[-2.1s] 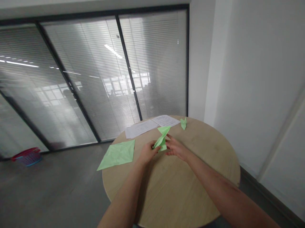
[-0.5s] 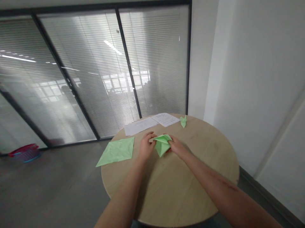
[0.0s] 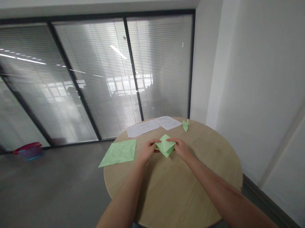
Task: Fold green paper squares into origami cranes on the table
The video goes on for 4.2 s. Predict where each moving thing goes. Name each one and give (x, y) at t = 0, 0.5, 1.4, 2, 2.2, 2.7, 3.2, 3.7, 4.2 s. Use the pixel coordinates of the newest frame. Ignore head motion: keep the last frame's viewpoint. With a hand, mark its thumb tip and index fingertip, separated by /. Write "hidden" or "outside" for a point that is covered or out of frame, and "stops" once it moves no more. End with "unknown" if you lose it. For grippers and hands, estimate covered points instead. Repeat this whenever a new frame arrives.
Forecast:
partly folded green origami paper: (165, 146) (165, 145) (165, 144) (162, 146) (160, 145) (159, 144) (164, 144) (166, 141) (163, 139)
left hand: (157, 146)/(161, 142) (158, 142)/(157, 137) (160, 143)/(162, 145) (156, 140)/(156, 144) (152, 138)/(153, 142) (150, 138)/(152, 141) unknown

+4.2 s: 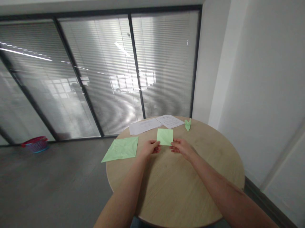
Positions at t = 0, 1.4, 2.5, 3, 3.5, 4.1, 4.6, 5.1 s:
partly folded green origami paper: (165, 137) (164, 139) (164, 146) (166, 147) (167, 149) (166, 148) (166, 148) (164, 145)
left hand: (161, 142)/(160, 144) (163, 143)/(162, 147) (161, 140)/(162, 143) (164, 142)/(164, 148) (164, 142)/(165, 148) (163, 141)/(164, 147) (166, 144)/(165, 147) (161, 141)/(162, 145)
right hand: (170, 144)/(169, 141) (170, 142)/(171, 143) (168, 146)/(166, 145) (170, 145)/(169, 134) (171, 143)/(170, 136) (169, 143)/(167, 143) (168, 144)/(170, 141) (168, 143)/(168, 149)

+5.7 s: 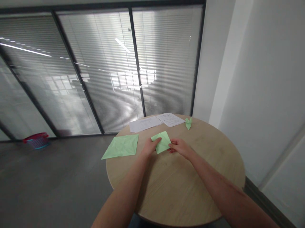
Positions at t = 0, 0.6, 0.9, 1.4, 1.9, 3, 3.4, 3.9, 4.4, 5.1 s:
partly folded green origami paper: (162, 142) (162, 141) (163, 143) (164, 146) (166, 148) (166, 144) (168, 141) (169, 143) stops
left hand: (161, 138)/(161, 142) (160, 138)/(161, 141) (161, 139)/(162, 142) (161, 139)/(161, 141) (163, 141)/(163, 139) (159, 136)/(160, 138) (158, 137)/(159, 137) (162, 140)/(162, 138) (164, 140)/(166, 142) (164, 144)/(162, 146)
right hand: (168, 146)/(165, 144) (171, 145)/(165, 141) (168, 143)/(166, 145) (167, 146)/(166, 148) (167, 144)/(165, 145) (169, 142)/(169, 141) stops

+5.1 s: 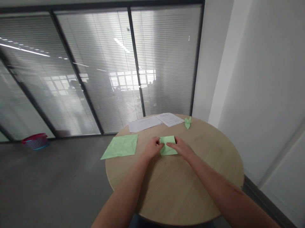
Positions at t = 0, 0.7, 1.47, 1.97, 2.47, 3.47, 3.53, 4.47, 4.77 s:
partly folded green origami paper: (168, 145) (167, 146) (167, 142) (171, 138) (172, 138) (172, 136) (172, 136) (170, 140) (168, 143)
left hand: (163, 144)/(161, 146) (163, 142)/(159, 140) (168, 143)/(167, 144) (169, 147)/(166, 151) (164, 139)/(162, 138) (162, 138)/(163, 139) (160, 138)/(162, 139) (167, 143)/(166, 145) (166, 142)/(165, 145)
right hand: (167, 143)/(167, 140) (168, 140)/(166, 141) (169, 139)/(167, 139) (174, 136)/(172, 135) unknown

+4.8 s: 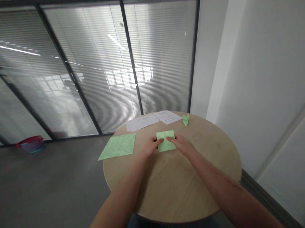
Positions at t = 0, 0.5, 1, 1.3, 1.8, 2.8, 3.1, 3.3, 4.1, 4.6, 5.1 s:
partly folded green origami paper: (166, 141) (163, 141) (163, 143) (165, 144) (164, 145) (165, 145) (164, 146) (165, 145) (164, 147) (164, 145) (164, 144)
left hand: (164, 140)/(163, 143) (160, 137)/(158, 140) (161, 138)/(161, 136) (160, 138)/(162, 138) (160, 140)/(160, 135) (159, 138)/(159, 143) (158, 137)/(157, 143) (160, 138)/(159, 144) (156, 140)/(156, 143) (158, 138)/(159, 140) (158, 137)/(158, 140)
right hand: (166, 138)/(165, 139) (166, 140)/(165, 138) (167, 139)/(164, 135) (169, 137)/(166, 137) (167, 138)/(164, 135) (168, 137)/(166, 141) (168, 138)/(167, 142) (169, 137)/(170, 143) (168, 140)/(167, 143) (168, 138)/(167, 141) (168, 137)/(164, 137)

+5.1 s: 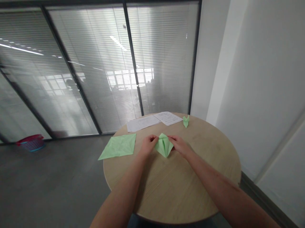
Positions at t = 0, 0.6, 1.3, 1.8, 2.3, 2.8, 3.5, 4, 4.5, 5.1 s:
left hand: (158, 138)/(158, 141) (158, 139)/(160, 138) (162, 141)/(163, 138) (161, 143)/(161, 136) (157, 143)/(161, 136) (158, 143)/(161, 133) (156, 143)/(161, 138) (157, 139)/(158, 137) (157, 135)/(162, 137) (158, 137)/(160, 136)
right hand: (168, 138)/(165, 138) (170, 138)/(168, 138) (167, 138)/(166, 136) (166, 142)/(167, 138) (168, 142)/(165, 136) (172, 137)/(169, 133) (171, 139)/(170, 134) (166, 141)/(164, 136) (168, 137)/(168, 137) (172, 134)/(163, 137)

